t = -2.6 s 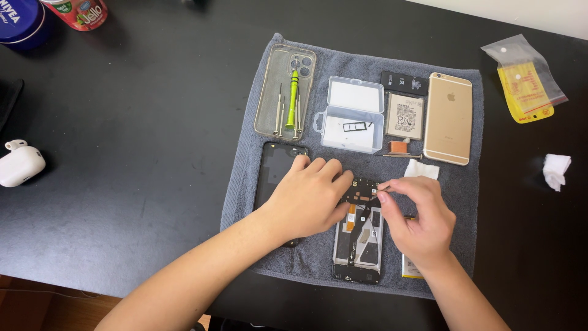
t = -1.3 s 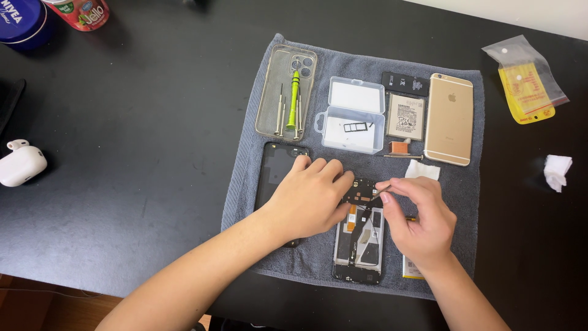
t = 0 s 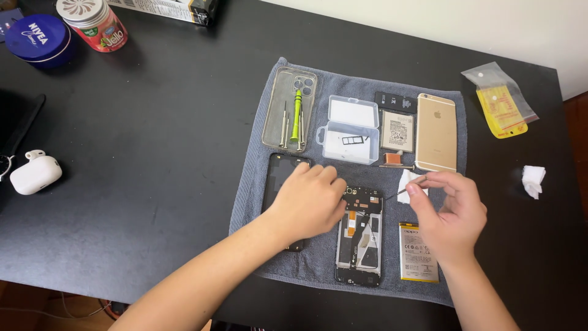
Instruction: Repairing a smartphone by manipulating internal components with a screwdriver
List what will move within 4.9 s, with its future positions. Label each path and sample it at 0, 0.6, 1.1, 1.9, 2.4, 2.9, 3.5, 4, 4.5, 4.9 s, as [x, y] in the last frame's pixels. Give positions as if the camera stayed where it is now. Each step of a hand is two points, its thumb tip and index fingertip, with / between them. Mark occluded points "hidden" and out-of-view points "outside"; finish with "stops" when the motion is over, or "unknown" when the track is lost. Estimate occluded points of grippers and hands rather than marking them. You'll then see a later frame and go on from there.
small silver precision screwdriver: [407, 189] [379, 171] [378, 172] stops
right hand: [411, 186]/[429, 178] [383, 170]/[396, 159] [378, 173]/[389, 164] [380, 171]/[390, 163] [377, 172]/[384, 166] [375, 175]/[382, 169] [376, 174]/[380, 170] [374, 174]/[377, 165] [373, 174]/[381, 168] [372, 174]/[381, 169]

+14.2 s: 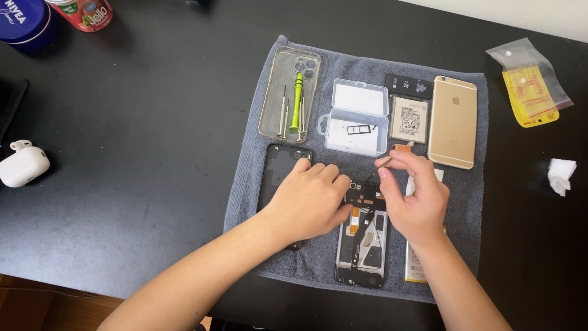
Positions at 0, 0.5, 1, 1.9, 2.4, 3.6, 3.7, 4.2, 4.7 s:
small silver precision screwdriver: [381, 165] [382, 165] [382, 164] [382, 166] [384, 166] [403, 161] [403, 161] [403, 162] [407, 160]
left hand: [348, 207]/[336, 193] [348, 208]/[336, 194] [349, 207]/[335, 193] [354, 204]/[355, 182] [353, 205]/[354, 183] [359, 183]/[357, 185] [361, 181]/[356, 183] [361, 179]/[358, 180] [363, 182]/[362, 179]
right hand: [385, 168]/[392, 153] [387, 167]/[395, 150] [387, 166]/[397, 148] [387, 167]/[396, 150] [387, 167]/[401, 151] [407, 161]/[427, 145] stops

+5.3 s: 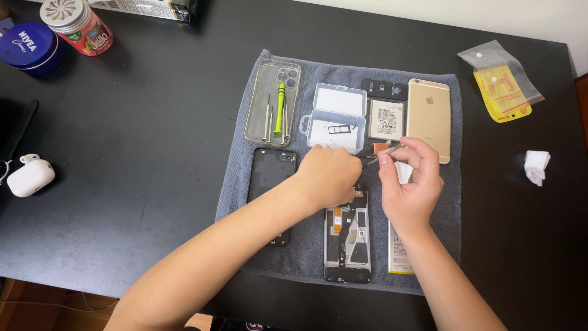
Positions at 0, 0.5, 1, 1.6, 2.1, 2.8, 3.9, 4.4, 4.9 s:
left hand: [346, 184]/[345, 177] [346, 184]/[343, 180] [343, 187]/[341, 181] [341, 181]/[338, 183] [341, 186]/[337, 184] [336, 187]/[336, 186] [342, 186]/[335, 189] [340, 188]/[339, 185] [337, 185]/[342, 184]

